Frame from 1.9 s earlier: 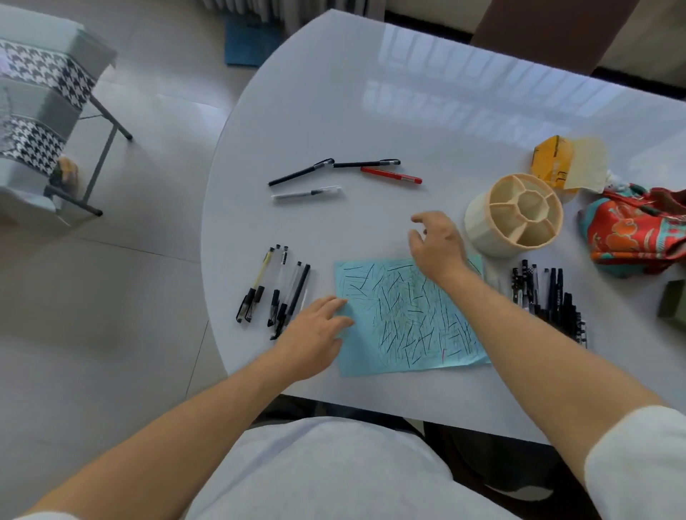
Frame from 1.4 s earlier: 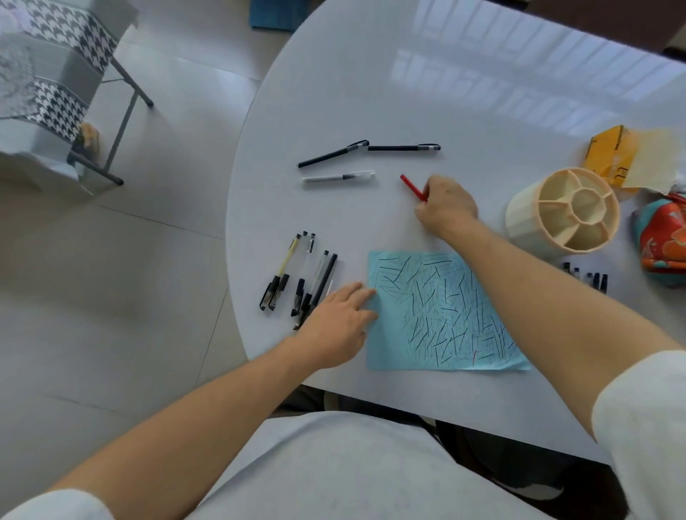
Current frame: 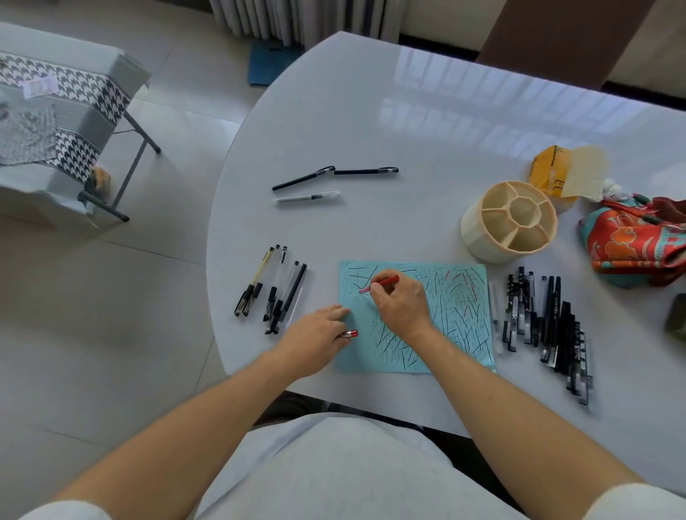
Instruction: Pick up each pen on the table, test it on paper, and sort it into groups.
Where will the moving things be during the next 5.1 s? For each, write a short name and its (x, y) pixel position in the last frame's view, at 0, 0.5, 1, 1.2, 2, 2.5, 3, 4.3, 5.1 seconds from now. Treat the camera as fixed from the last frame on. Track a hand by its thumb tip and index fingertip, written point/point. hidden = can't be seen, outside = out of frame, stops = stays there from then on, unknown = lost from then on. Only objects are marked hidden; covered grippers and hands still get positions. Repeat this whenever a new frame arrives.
red pen: (379, 283) (397, 307) (401, 319) (419, 315) (504, 303) stops
black pen: (367, 170) (367, 170) (367, 170) (367, 170) (367, 170) (360, 182) (403, 282) (411, 283) (417, 317)
left hand: (350, 336)/(341, 338) (360, 328)/(349, 339) (376, 332)/(366, 345) (392, 339)/(383, 339) (340, 327)/(348, 313) (337, 335)/(347, 312) (369, 325)/(369, 315) (357, 322)/(351, 321) (381, 332)/(377, 345)
right hand: (373, 285)/(370, 289) (394, 305)/(391, 307) (393, 315)/(388, 322) (415, 306)/(409, 314) (429, 250)/(430, 237) (383, 189)/(372, 181) (393, 285)/(392, 285) (402, 284)/(394, 283) (405, 318)/(400, 327)

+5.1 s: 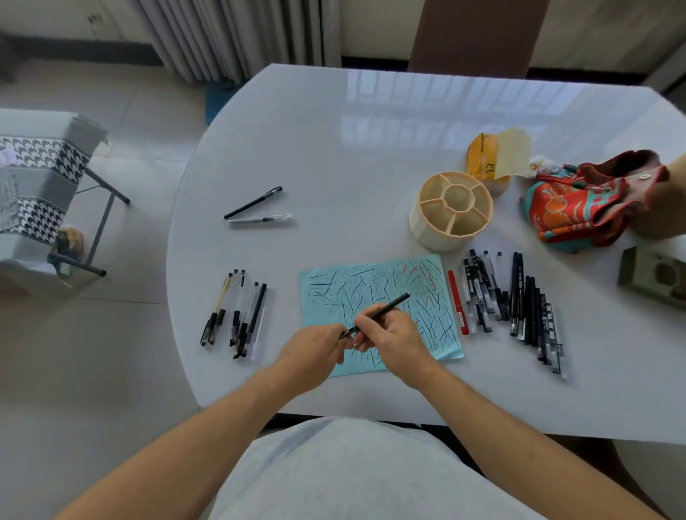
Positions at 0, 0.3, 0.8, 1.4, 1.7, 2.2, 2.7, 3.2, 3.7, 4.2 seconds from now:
black pen: (376, 315) (412, 298) (441, 270) (447, 283) (451, 289) stops
white pen: (260, 221) (260, 221) (260, 221) (259, 227) (313, 230) (372, 312) (358, 282) (363, 286) (362, 322) (384, 310)
left hand: (341, 336)/(339, 349) (359, 341)/(355, 325) (313, 348)/(319, 330) (300, 332)/(311, 326) (299, 321)/(310, 317) (333, 332)/(334, 341) (312, 345)/(309, 345) (312, 343)/(310, 345) (330, 342)/(328, 345) (350, 325)/(347, 331)
right hand: (359, 318)/(357, 327) (403, 293)/(400, 308) (430, 291)/(429, 277) (278, 225)/(269, 220) (310, 247)/(310, 247) (360, 313)/(360, 320) (343, 287)/(341, 290) (354, 294)/(349, 294) (351, 329)/(351, 330) (377, 311)/(373, 316)

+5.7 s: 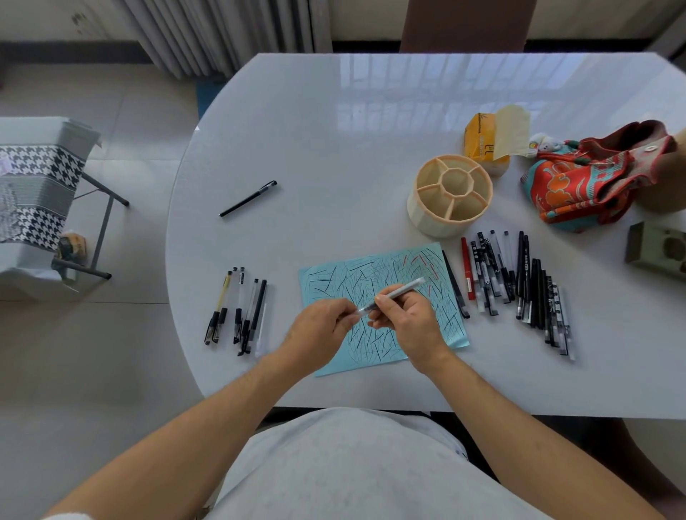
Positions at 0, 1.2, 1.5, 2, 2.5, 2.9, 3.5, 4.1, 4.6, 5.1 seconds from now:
white pen: (390, 296) hidden hidden (467, 282) stops
black pen: (248, 199) (248, 199) (245, 202) (346, 233) (364, 313) (367, 309) (400, 288) (337, 312) (360, 325) (384, 323)
left hand: (355, 313)/(354, 318) (310, 325)/(323, 306) (305, 328)/(321, 306) (310, 307)/(320, 294) (333, 327)/(333, 337) (338, 320)/(330, 326) (298, 336)/(298, 357) (316, 354)/(313, 358) (314, 339)/(318, 341) (348, 337)/(348, 350)
right hand: (379, 298)/(375, 303) (329, 229)/(325, 215) (262, 203)/(250, 194) (343, 241)/(339, 242) (355, 314)/(349, 321) (359, 305)/(354, 317) (396, 282)/(388, 292) (331, 311)/(325, 311) (358, 318)/(354, 323) (369, 322)/(360, 335)

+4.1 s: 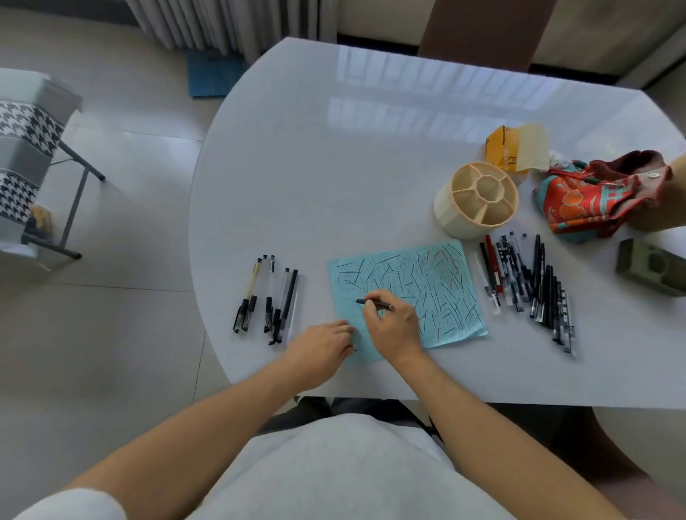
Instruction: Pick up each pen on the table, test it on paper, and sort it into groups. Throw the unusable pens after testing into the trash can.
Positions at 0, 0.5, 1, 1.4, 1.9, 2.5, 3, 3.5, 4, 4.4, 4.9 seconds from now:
black pen: (376, 305) (408, 318) (428, 316) (477, 298) (475, 275) (478, 284) (478, 284) (478, 284) hidden hidden hidden
bunch of assorted pens: (268, 299) (268, 299) (268, 299) (268, 299) (268, 299) (268, 287) (268, 289) (218, 441) outside outside outside
left hand: (353, 344)/(347, 348) (353, 329)/(353, 332) (391, 329)/(390, 341) (417, 324)/(415, 316) (320, 340)/(310, 328) (281, 314)/(252, 290) (257, 307)/(254, 299) (228, 442)/(227, 446) outside outside outside
right hand: (369, 303)/(363, 303) (404, 311)/(400, 315) (412, 315)/(404, 327) (465, 285)/(476, 308) (472, 278)/(477, 272) (399, 345)/(392, 336) (381, 347)/(374, 343) (356, 366)/(350, 368) (212, 413)/(208, 422) (129, 398)/(128, 406) (38, 360)/(41, 367)

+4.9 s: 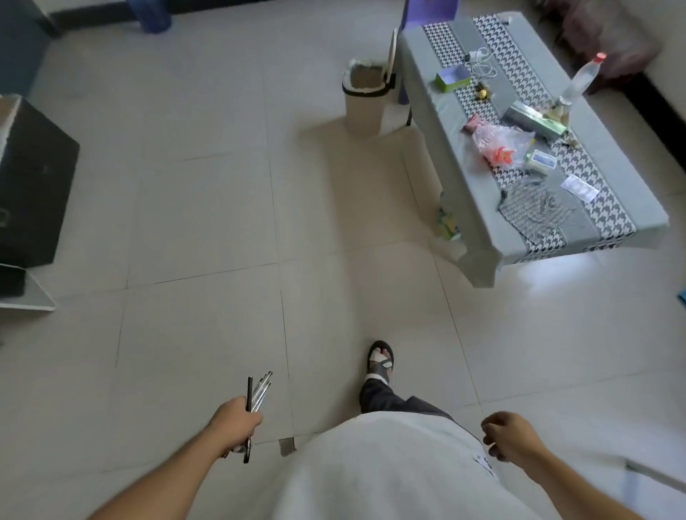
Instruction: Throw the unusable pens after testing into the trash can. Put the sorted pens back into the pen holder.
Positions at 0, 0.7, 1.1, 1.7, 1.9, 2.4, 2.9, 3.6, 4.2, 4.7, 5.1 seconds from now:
bunch of assorted pens: (254, 405) (256, 211) (250, 111) (285, 36) (305, 17) (350, 14) (363, 36) hidden hidden hidden hidden
left hand: (251, 419)/(250, 419) (258, 221)/(257, 224) (248, 120)/(248, 119) (282, 41)/(282, 44) (303, 22)/(302, 24) (344, 12)/(345, 19) (354, 37)/(353, 40) (347, 17)/(344, 17) (374, 70)/(373, 73) (423, 157)/(419, 158) (461, 258)/(455, 262)
right hand: (496, 436)/(488, 439) (411, 205)/(408, 211) (394, 128)/(389, 129) (411, 69)/(405, 73) (398, 42)/(394, 44) (376, 20)/(373, 18) (364, 41)/(363, 36) (357, 66)/(356, 63) (295, 162)/(294, 156) (298, 221)/(299, 213) (288, 299)/(290, 291)

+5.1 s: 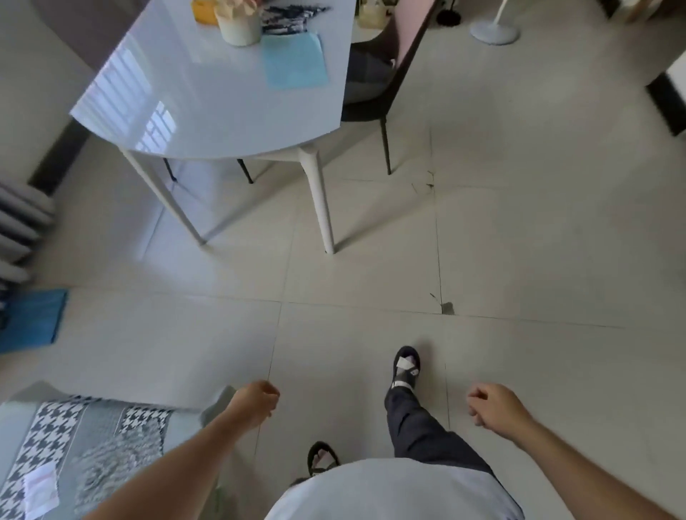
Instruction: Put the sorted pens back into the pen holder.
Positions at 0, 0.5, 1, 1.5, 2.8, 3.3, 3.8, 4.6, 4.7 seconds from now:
black pen: hidden hidden (279, 34) (279, 34) (279, 34) (279, 34) (270, 33) (275, 25) (275, 20)
black pen: hidden hidden (285, 33) (285, 33) (285, 33) (280, 32) (273, 25) (279, 21) (278, 16)
round cream pen holder: (239, 19) (239, 19) (239, 19) (239, 19) (236, 15) (256, 32) (286, 46) stops
left hand: (270, 404)/(277, 403) (329, 269)/(334, 271) (343, 175)/(347, 179) (339, 82)/(345, 77) (234, 24)/(235, 32) (260, 42)/(259, 51) (296, 59)/(292, 59) (303, 60)/(294, 68) (304, 59)/(295, 69)
right hand: (476, 408)/(476, 416) (498, 264)/(496, 264) (462, 170)/(461, 169) (407, 95)/(408, 97) (331, 26)/(332, 28) (288, 27)/(289, 32) (282, 24)/(285, 22) (281, 20)/(281, 22) (280, 15)/(279, 17)

